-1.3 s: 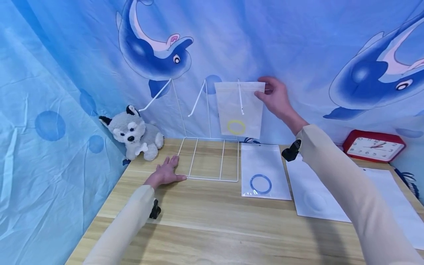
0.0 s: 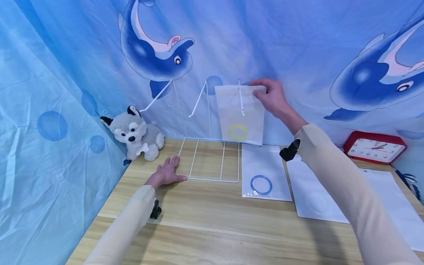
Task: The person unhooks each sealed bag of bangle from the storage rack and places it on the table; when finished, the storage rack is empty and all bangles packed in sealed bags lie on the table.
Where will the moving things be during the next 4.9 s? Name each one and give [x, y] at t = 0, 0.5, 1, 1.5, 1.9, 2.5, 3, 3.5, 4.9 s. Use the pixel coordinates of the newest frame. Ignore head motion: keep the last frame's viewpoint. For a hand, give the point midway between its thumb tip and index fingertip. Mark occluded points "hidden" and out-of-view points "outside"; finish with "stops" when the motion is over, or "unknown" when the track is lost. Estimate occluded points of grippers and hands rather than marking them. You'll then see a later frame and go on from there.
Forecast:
sealed white bag with yellow bangle: [240, 115] [243, 124] [243, 135] [245, 145] [241, 153] [223, 199] [215, 211] [212, 219] [212, 222]
right hand: [249, 87] [250, 96] [254, 106] [257, 112] [254, 123] [236, 175] [230, 177] [224, 179] [222, 186]

